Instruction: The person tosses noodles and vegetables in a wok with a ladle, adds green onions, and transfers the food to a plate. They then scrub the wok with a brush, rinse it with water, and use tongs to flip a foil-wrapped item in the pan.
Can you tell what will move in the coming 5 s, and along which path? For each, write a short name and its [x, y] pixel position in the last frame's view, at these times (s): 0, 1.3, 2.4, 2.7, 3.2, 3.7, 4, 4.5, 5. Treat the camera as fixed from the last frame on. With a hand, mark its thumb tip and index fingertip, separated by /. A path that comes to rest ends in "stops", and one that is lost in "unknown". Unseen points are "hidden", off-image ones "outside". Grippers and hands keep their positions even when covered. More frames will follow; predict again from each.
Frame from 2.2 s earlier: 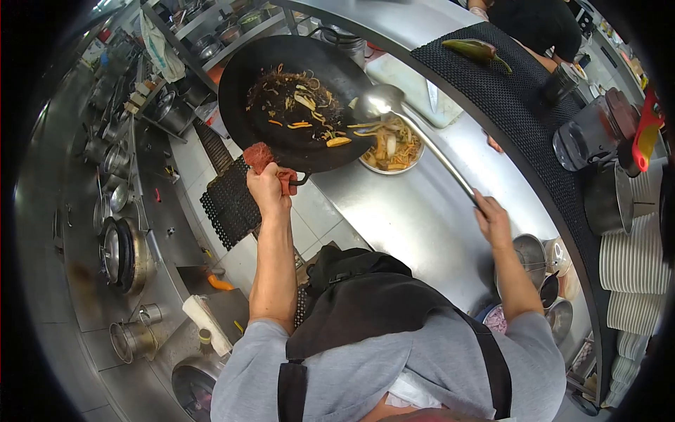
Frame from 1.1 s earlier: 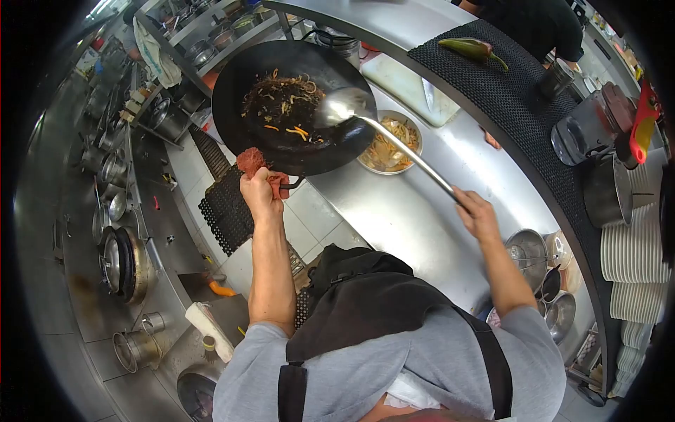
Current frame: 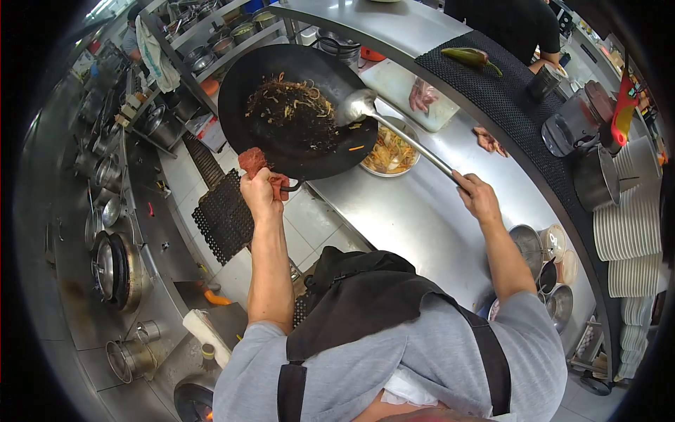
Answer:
black wok: [297, 112] [244, 198] [206, 410] outside stops
long steel ladle with wooden grip: [406, 138] [397, 202] [183, 367] [173, 365] [189, 411] [200, 416] [198, 411] [195, 407] [193, 407]
reddish-brown cloth: [260, 169] [221, 281] [234, 411] outside outside outside outside outside outside
left hand: [271, 172]/[267, 169] [224, 282]/[217, 265] [225, 421]/[222, 421] outside outside outside outside [304, 421]/outside outside
right hand: [463, 191]/[457, 175] [420, 264]/[422, 243] [229, 349]/[215, 347] [205, 342]/[193, 342] [190, 383]/[187, 389] [207, 390]/[201, 391] [206, 384]/[199, 385] stops

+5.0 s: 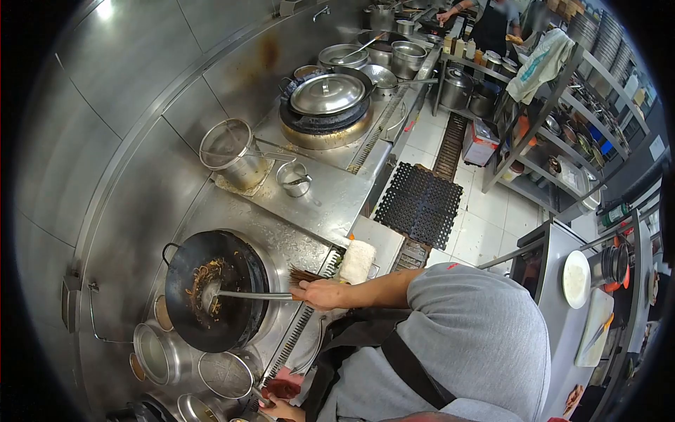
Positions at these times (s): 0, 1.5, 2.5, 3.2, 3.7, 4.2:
long steel ladle with wooden grip: [254, 295] [225, 319] [175, 347] [153, 375] [159, 390] [148, 395]
left hand: [265, 395]/[255, 402] [259, 348]/[253, 342] [219, 382]/[202, 377] [180, 396]/[173, 393] [162, 396]/[164, 399] [156, 415]/[159, 407]
right hand: [307, 303]/[295, 292] [436, 263]/[438, 262] [398, 290]/[399, 283] [406, 329]/[407, 321] [396, 317]/[396, 310] [393, 322]/[392, 315]

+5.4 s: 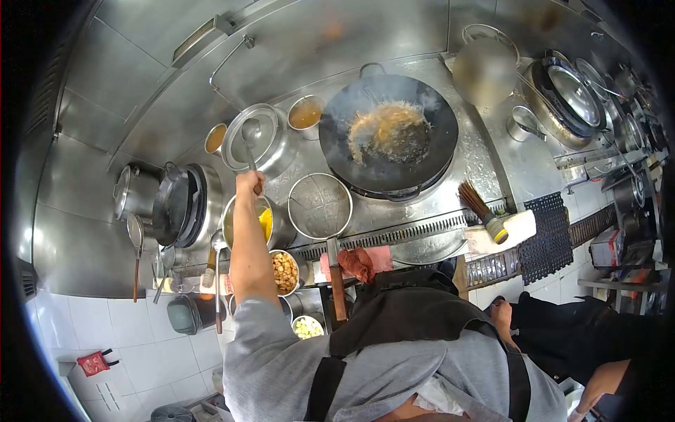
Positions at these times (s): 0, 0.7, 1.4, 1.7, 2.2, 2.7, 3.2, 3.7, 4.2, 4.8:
long steel ladle with wooden grip: [252, 161] [254, 136] [365, 132] [362, 156] [388, 173] [356, 177] [351, 195] [359, 193] [370, 191] [382, 157]
bamboo wok brush: [483, 212] [483, 212] [483, 212] [479, 208] [451, 122] [414, 118] [423, 112] [421, 140] [422, 131] [469, 138]
left hand: [258, 176]/[259, 179] [234, 164]/[248, 158] [365, 164]/[365, 162] [378, 207]/[365, 193] [366, 211]/[363, 204] [324, 210]/[325, 200] [329, 254]/[327, 255] [339, 241]/[354, 247] [350, 233]/[372, 235] [381, 215]/[372, 199]
right hand: [493, 306]/[495, 304] [498, 298]/[501, 296] [519, 248]/[520, 241] [491, 232]/[494, 211] [471, 149]/[471, 132] [434, 122]/[425, 113] [441, 141]/[435, 121] [437, 149]/[432, 129] [440, 145]/[433, 130] [492, 157]/[490, 141]

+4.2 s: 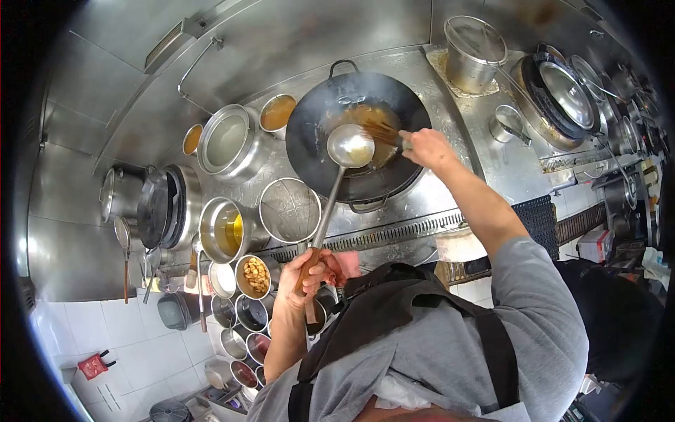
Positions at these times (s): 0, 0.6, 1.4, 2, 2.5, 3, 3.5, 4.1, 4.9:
long steel ladle with wooden grip: [330, 204] [345, 166] [457, 185] [466, 192] stops
bamboo wok brush: [390, 136] [441, 144] [516, 220] [406, 159] [340, 137] [339, 134] [345, 110] [346, 116] [392, 124]
left hand: [307, 250]/[329, 253] [340, 230]/[331, 214] [463, 231]/[452, 204] [381, 198]/[377, 208] [380, 198]/[374, 206] stops
right hand: [406, 154]/[400, 137] [463, 168]/[464, 149] [527, 247]/[530, 234] [436, 173]/[431, 151] [354, 139]/[350, 126] [354, 142]/[350, 129] [358, 120]/[353, 109] [358, 124]/[352, 114] [397, 130]/[389, 119]

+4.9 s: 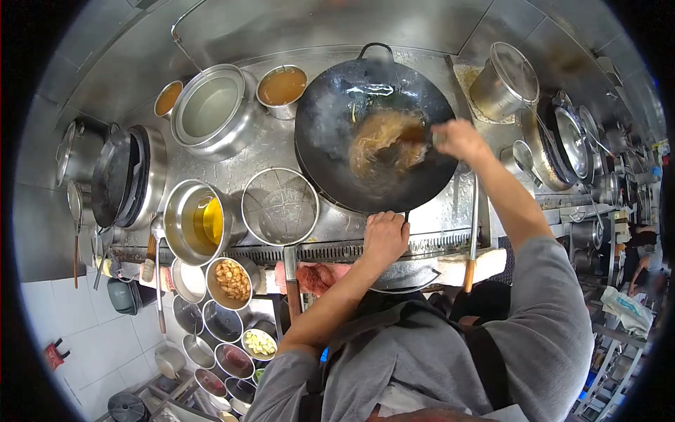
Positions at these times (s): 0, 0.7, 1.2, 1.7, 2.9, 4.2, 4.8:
black wok: [377, 135] [377, 137] [377, 137] [377, 137] [386, 139] [369, 145] [381, 151]
reddish-brown cloth: [315, 279] [322, 280] [320, 279] [327, 277] [364, 215] [303, 227] [307, 236]
bamboo wok brush: [424, 135] [382, 107] [390, 101] [434, 143] [461, 184] [380, 246] [450, 225]
left hand: [407, 225]/[401, 224] [321, 277]/[301, 264] [321, 281]/[299, 269] [334, 281]/[317, 269] [377, 207]/[377, 203] [308, 241]/[305, 227] [315, 249]/[306, 228]
right hand: [437, 146]/[429, 131] [403, 122]/[402, 106] [410, 119]/[406, 105] [446, 157]/[440, 144] [495, 211]/[494, 195] [409, 296]/[412, 268] [469, 261]/[471, 244]

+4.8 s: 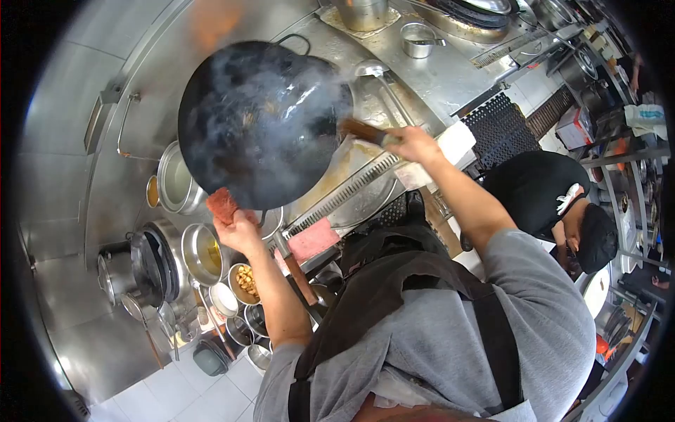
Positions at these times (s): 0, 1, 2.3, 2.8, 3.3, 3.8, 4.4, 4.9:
black wok: [264, 124] [279, 111] stops
long steel ladle with wooden grip: [400, 109] [404, 113] [237, 167] [166, 211] [172, 205] [183, 201] [179, 195] [171, 198]
reddish-brown cloth: [226, 207] [294, 190] [303, 239] stops
bamboo wok brush: [371, 134] [424, 131] stops
left hand: [238, 213]/[226, 203] [286, 184]/[283, 185] [280, 177]/[281, 175] [182, 227]/[177, 229] [167, 208]/[166, 211] [173, 227]/[186, 218] [194, 223]/[192, 222] [169, 202]/[169, 204]
right hand: [389, 149]/[388, 135] [437, 179]/[436, 157] [314, 193]/[317, 197] [400, 175]/[406, 179] [444, 201]/[449, 202] [466, 209]/[470, 211] [469, 216]/[473, 220] [458, 214]/[461, 217]

